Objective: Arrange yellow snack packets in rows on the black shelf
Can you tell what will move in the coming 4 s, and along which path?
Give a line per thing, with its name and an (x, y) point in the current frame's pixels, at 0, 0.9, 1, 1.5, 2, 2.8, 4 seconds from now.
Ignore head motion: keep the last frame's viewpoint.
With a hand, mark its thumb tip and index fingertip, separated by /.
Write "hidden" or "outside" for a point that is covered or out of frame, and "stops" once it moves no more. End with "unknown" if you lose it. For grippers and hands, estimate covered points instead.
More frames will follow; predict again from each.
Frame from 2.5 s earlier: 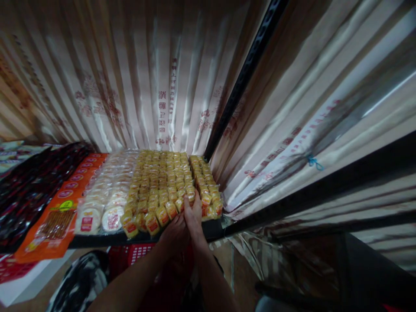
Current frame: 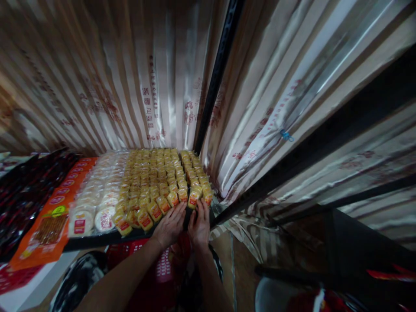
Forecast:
left hand: (181, 222)/(186, 211) (191, 219)/(195, 207) (192, 217)/(197, 204) (195, 217)/(201, 205) (193, 216)/(199, 202) (192, 217)/(199, 202) (199, 215)/(201, 202)
right hand: (195, 211)/(197, 200) (201, 213)/(203, 200) (203, 211)/(203, 198) (205, 204)/(206, 194) (208, 201)/(204, 195) (206, 199)/(211, 187) (189, 200)/(195, 187)

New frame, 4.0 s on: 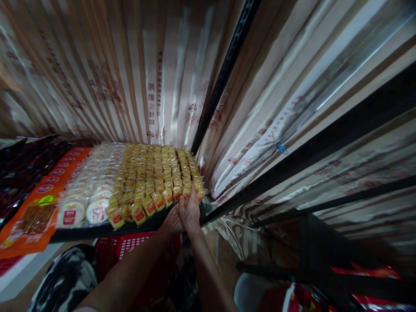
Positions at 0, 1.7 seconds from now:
right hand: (185, 197)/(191, 186) (179, 181)/(190, 176)

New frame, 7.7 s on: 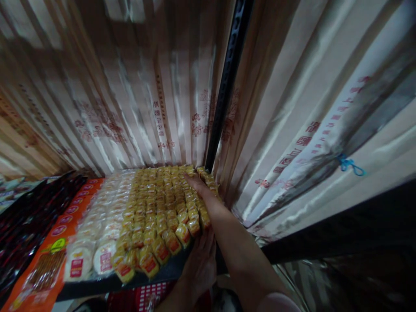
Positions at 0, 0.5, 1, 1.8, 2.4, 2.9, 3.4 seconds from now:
row of yellow snack packets: (191, 201) (191, 202) (199, 200) stops
row of yellow snack packets: (212, 187) (212, 187) (214, 199) stops
right hand: (182, 173)/(186, 175) (187, 174)/(191, 171) (221, 226)/(224, 210) (220, 251)/(219, 233) (222, 254)/(219, 235) (227, 254)/(224, 235) (231, 248)/(225, 234)

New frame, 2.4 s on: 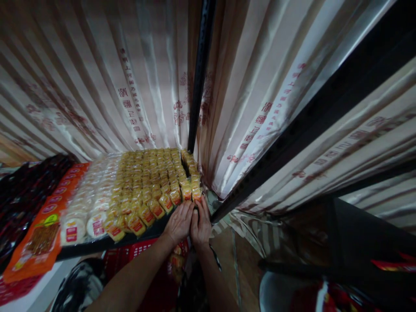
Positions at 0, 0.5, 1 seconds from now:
right hand: (196, 212)/(196, 200) (200, 211)/(200, 199) (203, 207)/(201, 199)

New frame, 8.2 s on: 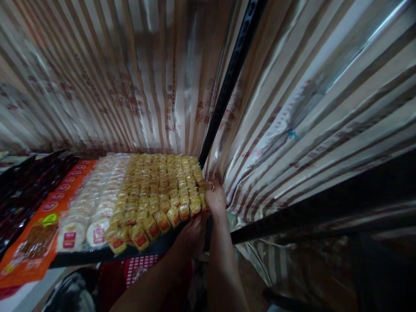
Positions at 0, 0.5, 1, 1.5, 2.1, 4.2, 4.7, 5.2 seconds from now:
left hand: (204, 235)/(211, 218) (203, 235)/(209, 220) (204, 236)/(208, 222) (204, 236)/(208, 226) (193, 184)/(187, 173) (191, 197)/(196, 189) (179, 241)/(191, 230) (166, 259)/(179, 248)
right hand: (209, 183)/(208, 177) (206, 189)/(207, 184) (203, 192)/(204, 187) (212, 195)/(204, 188) (209, 196)/(205, 188) (211, 195)/(203, 187) (212, 198)/(205, 191) (211, 197)/(208, 190)

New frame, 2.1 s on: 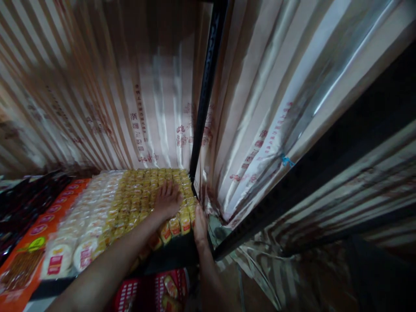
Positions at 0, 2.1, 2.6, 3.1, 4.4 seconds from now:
row of yellow snack packets: (190, 198) (190, 199) (191, 197) (190, 195) (177, 196)
left hand: (182, 195)/(178, 185) (179, 208)/(184, 200) (167, 255)/(179, 242) (154, 275)/(167, 262) (121, 259)/(98, 243)
right hand: (198, 206)/(195, 198) (200, 205)/(193, 198) (201, 208)/(195, 201) (200, 207)/(199, 201) (141, 250)/(144, 231)

